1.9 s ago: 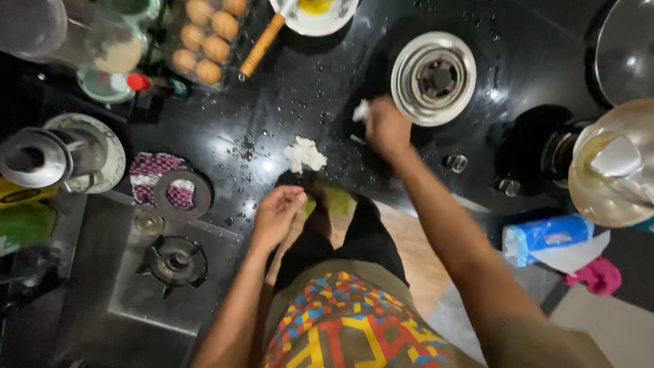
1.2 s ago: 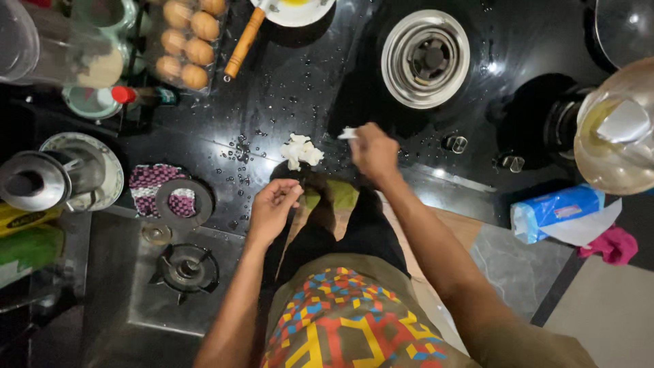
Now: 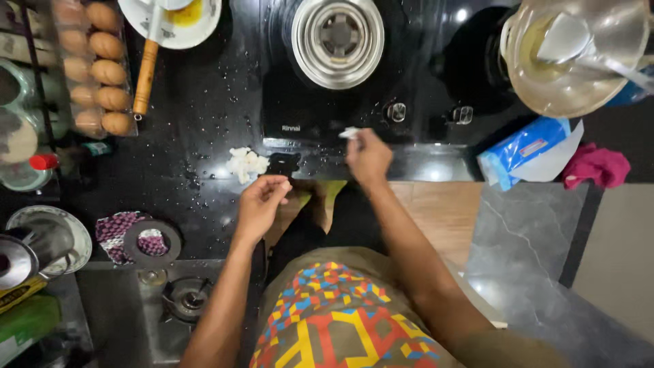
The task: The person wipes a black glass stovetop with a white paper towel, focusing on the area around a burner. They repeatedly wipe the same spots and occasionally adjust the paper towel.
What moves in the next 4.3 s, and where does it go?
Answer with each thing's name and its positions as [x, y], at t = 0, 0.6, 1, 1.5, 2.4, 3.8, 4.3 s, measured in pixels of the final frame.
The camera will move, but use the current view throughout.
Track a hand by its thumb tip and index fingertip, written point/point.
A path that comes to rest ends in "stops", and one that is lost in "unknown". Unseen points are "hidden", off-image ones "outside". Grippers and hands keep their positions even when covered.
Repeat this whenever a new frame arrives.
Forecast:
small crumpled white paper towel: [349, 133] [397, 61] [395, 4] outside outside [246, 80] [210, 154]
left hand: [285, 181]/[286, 176] [300, 173]/[299, 168] [313, 157]/[313, 154] [308, 144]/[307, 140] [296, 132]/[296, 128] [270, 176]/[268, 172] [251, 204]/[250, 200]
right hand: [358, 136]/[363, 138] [396, 74]/[400, 71] [403, 6]/[403, 4] outside outside [263, 74]/[254, 67] [221, 157]/[221, 150]

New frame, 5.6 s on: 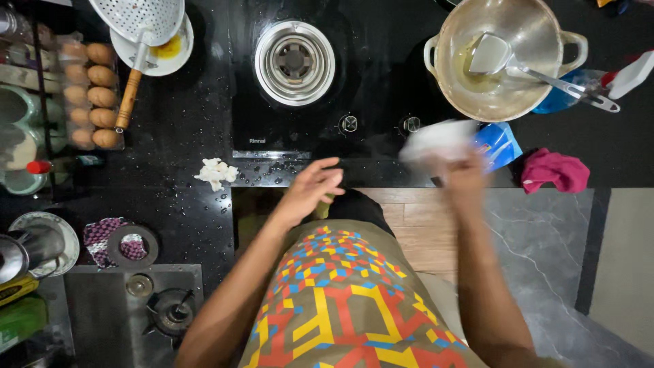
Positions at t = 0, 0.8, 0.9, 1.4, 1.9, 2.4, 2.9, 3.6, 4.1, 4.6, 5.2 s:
white paper towel: [439, 142] [382, 157] [390, 138] [367, 128] [354, 135] [349, 135] [314, 141] [299, 123] [331, 121] [329, 133] [347, 124]
left hand: [333, 178]/[335, 166] [317, 183]/[322, 181] [314, 185]/[319, 183] [285, 201]/[289, 197] [266, 213]/[270, 209] [245, 222]/[250, 218] [243, 219]/[246, 213] [246, 215]/[247, 208] [280, 191]/[280, 185] [295, 190]/[293, 184] [301, 187]/[298, 182]
right hand: [433, 158]/[445, 151] [387, 164]/[387, 156] [391, 143]/[392, 136] [366, 153]/[366, 137] [327, 158]/[349, 138] [332, 160]/[346, 139] [294, 171]/[312, 149] [297, 157]/[297, 132] [342, 146]/[339, 128] [345, 145]/[335, 142] [358, 129]/[353, 125]

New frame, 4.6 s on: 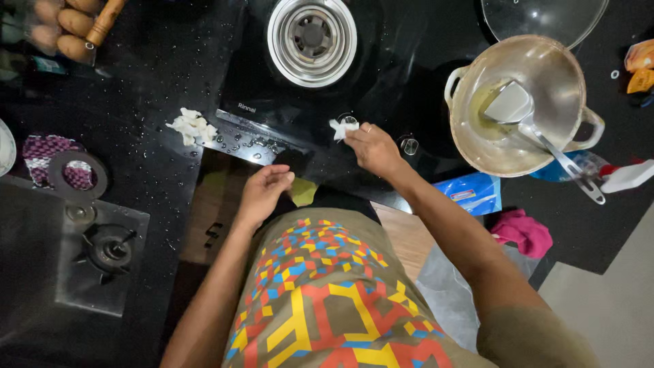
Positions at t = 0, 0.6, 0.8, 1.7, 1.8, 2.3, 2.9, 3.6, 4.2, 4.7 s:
white paper towel: [342, 128] [365, 124] [371, 110] outside [365, 41] [381, 11] outside outside outside [227, 13]
left hand: [290, 177]/[288, 169] [297, 175]/[294, 168] [298, 176]/[296, 169] [279, 148]/[279, 142] [279, 144]/[279, 137] [276, 140]/[276, 132] [268, 137]/[268, 130] [266, 136]/[267, 127] [253, 144]/[253, 136] [245, 149]/[244, 140]
right hand: [355, 145]/[346, 139] [374, 134]/[370, 128] [382, 123]/[380, 117] [391, 13]/[390, 11] [377, 44]/[376, 44] [392, 10]/[395, 9] outside outside outside [253, 8]/outside

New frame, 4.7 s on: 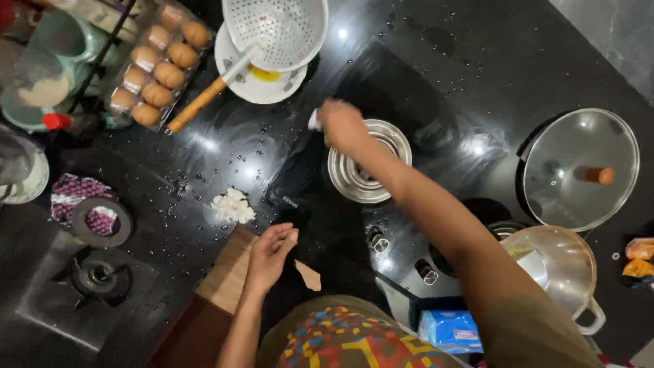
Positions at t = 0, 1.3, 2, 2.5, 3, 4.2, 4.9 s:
white paper towel: [315, 121] [319, 124] [285, 184] [269, 194] [256, 202] [383, 262] [396, 216]
left hand: [293, 238]/[292, 227] [268, 266]/[266, 254] [270, 263]/[269, 251] [266, 264]/[265, 253] [262, 274]/[259, 263] [292, 271]/[290, 260] [280, 272]/[279, 260]
right hand: [337, 124]/[332, 116] [331, 135]/[333, 129] [303, 183]/[299, 176] [284, 194]/[277, 186] [271, 206]/[268, 207] [383, 264]/[384, 265] [390, 228]/[392, 225]

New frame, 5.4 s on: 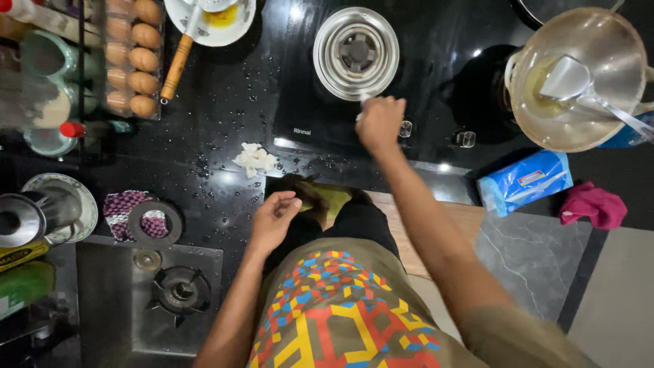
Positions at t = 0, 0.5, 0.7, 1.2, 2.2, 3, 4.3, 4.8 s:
white paper towel: [364, 102] [316, 85] [354, 102] [406, 68] [350, 10] [371, 104] [254, 209] [237, 229]
left hand: [298, 204]/[294, 196] [285, 202]/[281, 194] [289, 201]/[286, 192] [307, 192]/[303, 184] [319, 190]/[314, 184] [304, 201]/[301, 193] [252, 242]/[229, 208] [227, 254]/[214, 242]
right hand: [369, 110]/[369, 109] [321, 98]/[318, 96] [359, 110]/[359, 111] [408, 70]/[409, 68] [365, 6]/[358, 9] [371, 115]/[370, 110] [273, 207]/[261, 201] [255, 222]/[250, 216]

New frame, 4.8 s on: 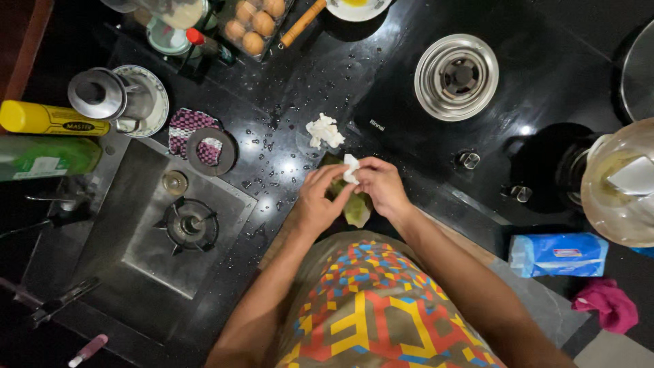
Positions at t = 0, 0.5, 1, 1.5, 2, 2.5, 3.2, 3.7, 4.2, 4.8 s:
white paper towel: [350, 169] [338, 117] [348, 121] [357, 129] stops
white paper towel: hidden hidden hidden hidden hidden hidden [555, 213] [477, 206] [526, 138] [485, 183]
blue tissue pack: [558, 255] [558, 255] [541, 237] [540, 246] [532, 238] [530, 250] [616, 260] stops
left hand: [350, 182]/[345, 166] [328, 124]/[331, 115] [352, 137]/[352, 114] [403, 157]/[400, 132] [422, 168]/[422, 148] [435, 177]/[435, 157] [518, 224]/[526, 199] [473, 216]/[473, 211] [454, 196]/[447, 193] [425, 198]/[418, 192]
right hand: [356, 173]/[354, 166] [396, 168]/[392, 161] [546, 232]/[565, 246] [586, 249]/[589, 260] [547, 242]/[557, 239] [550, 256]/[553, 257] [563, 237]/[572, 231] [493, 221]/[492, 213] [515, 154]/[528, 135] [471, 202]/[485, 182]

